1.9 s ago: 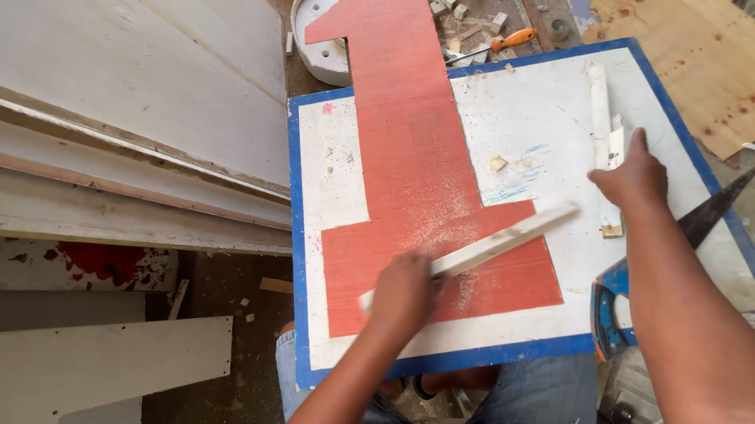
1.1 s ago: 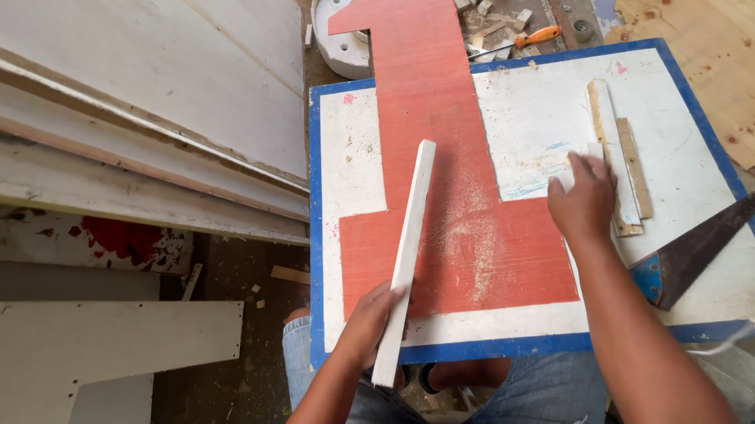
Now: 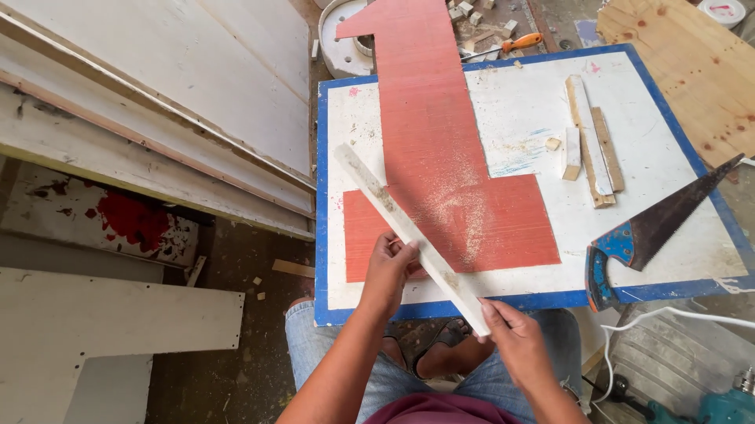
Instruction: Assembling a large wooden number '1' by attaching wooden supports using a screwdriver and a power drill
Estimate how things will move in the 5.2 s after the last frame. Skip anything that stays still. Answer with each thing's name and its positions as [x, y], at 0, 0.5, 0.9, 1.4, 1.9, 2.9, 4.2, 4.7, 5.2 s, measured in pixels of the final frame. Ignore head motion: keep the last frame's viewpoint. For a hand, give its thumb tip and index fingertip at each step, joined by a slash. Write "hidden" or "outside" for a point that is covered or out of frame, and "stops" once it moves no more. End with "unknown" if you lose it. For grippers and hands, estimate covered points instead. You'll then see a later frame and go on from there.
long white wooden strip: [414, 241] [426, 252] [433, 259] [439, 265] [442, 277] [442, 315] stops
red plywood number 1 cutout: [431, 132] [431, 132] [431, 132] [431, 132] [431, 132] [427, 103] [413, 52] [416, 41] [460, 102]
left hand: [412, 244]/[410, 234] [368, 230]/[366, 222] [327, 241]/[330, 233] [348, 270]/[335, 264] [355, 280]/[332, 276] [342, 201]/[348, 204] [505, 33]/[496, 13] [512, 47]/[474, 39] [541, 235]/[515, 185]
right hand: [487, 309]/[475, 302] [535, 292]/[522, 275] [551, 267]/[539, 260] [545, 274]/[550, 252] [552, 275]/[557, 266] [548, 210]/[552, 199] [572, 141]/[522, 117] [470, 168]/[472, 176] [524, 188]/[520, 195]

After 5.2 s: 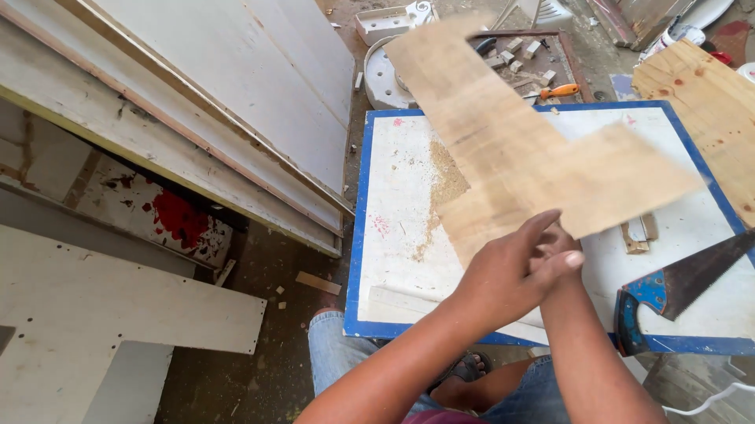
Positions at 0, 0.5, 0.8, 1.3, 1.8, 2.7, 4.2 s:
long white wooden strip: [495, 325] [495, 325] [492, 324] [478, 318] [477, 321] [471, 316] [474, 296]
red plywood number 1 cutout: [495, 135] [547, 79] [581, 115] [476, 159] [472, 172] [469, 170] [472, 162]
left hand: [577, 259]/[552, 213] [522, 275]/[505, 241] [484, 321]/[474, 291] [355, 254]/[394, 260] [371, 267]/[377, 269] [373, 271]/[376, 275] [370, 274]/[371, 269]
right hand: [553, 221]/[549, 228] [589, 189]/[595, 171] [586, 216]/[593, 211] [512, 280]/[480, 250] [510, 349]/[515, 301] [566, 324]/[601, 292] [579, 304]/[591, 294]

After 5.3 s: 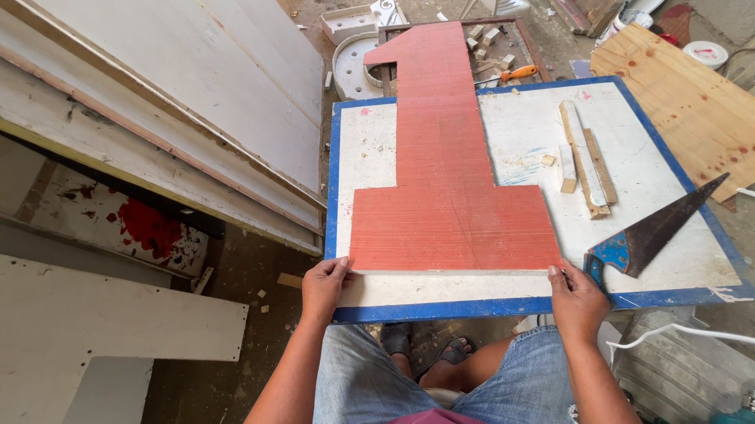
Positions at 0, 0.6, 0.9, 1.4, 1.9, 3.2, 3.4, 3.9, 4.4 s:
left hand: [345, 261]/[349, 262] [347, 273]/[349, 257] stops
right hand: [548, 270]/[562, 262] [560, 283]/[567, 263] [549, 284]/[564, 263] [549, 282]/[562, 259] [551, 280]/[554, 263] [557, 281]/[554, 263] [557, 282]/[555, 263] [553, 278]/[554, 261] [551, 279]/[553, 263]

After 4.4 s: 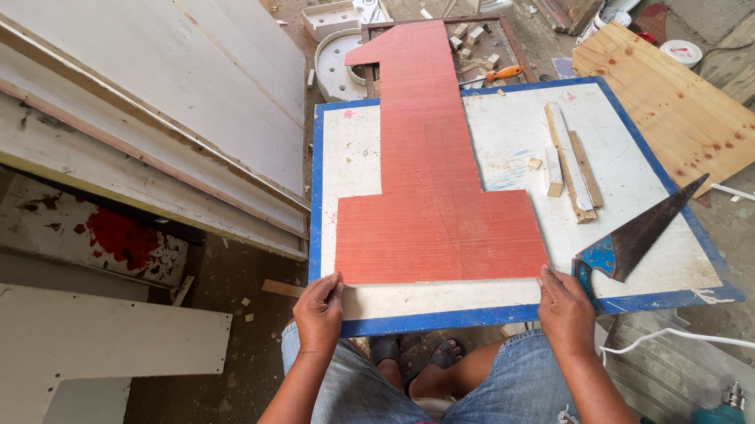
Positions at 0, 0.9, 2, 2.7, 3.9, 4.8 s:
left hand: [338, 286]/[338, 276] [339, 286]/[337, 274] [336, 288]/[336, 274] [340, 294]/[338, 277] [342, 286]/[339, 276] [333, 292]/[324, 262]
right hand: [544, 285]/[546, 268] [549, 285]/[549, 271] [540, 279]/[547, 261] [558, 293]/[548, 263] [544, 281]/[543, 260] [552, 289]/[563, 251]

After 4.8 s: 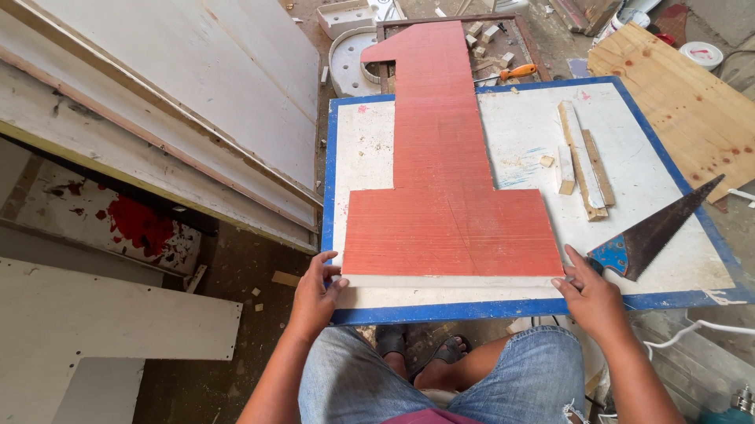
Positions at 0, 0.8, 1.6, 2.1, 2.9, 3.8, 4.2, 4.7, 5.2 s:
long white wooden strip: [451, 281] [445, 288] [476, 296] [543, 264] [551, 268] [451, 294] [455, 292] [457, 290] [456, 302]
left hand: [341, 282]/[333, 253] [322, 258]/[331, 283] [351, 315]/[356, 324] [505, 400]/[516, 390] [525, 408]/[545, 378] [346, 307]/[348, 290] [347, 306]/[355, 290] [360, 284]/[340, 249] [341, 254]/[349, 257]
right hand: [559, 285]/[570, 247] [562, 300]/[552, 298] [610, 267]/[592, 266] [568, 173]/[556, 170] [562, 176]/[552, 186] [544, 308]/[555, 282] [547, 305]/[547, 278] [550, 297]/[565, 265] [544, 315]/[552, 285]

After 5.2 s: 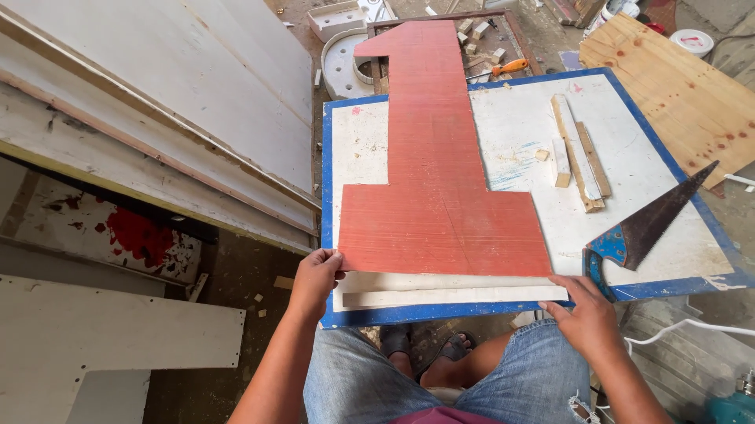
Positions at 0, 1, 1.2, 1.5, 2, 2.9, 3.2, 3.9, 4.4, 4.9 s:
long white wooden strip: [454, 297] [453, 276] stops
left hand: [339, 253]/[347, 256] [346, 268]/[344, 262] [346, 268]/[344, 260] [344, 269]/[343, 261] [347, 288]/[338, 259] [348, 278]/[345, 267] [351, 279]/[347, 268] stops
right hand: [541, 306]/[549, 277] [542, 280]/[560, 256] [540, 277]/[557, 253] [539, 276]/[551, 254] [546, 278]/[552, 259] [542, 281]/[563, 257] stops

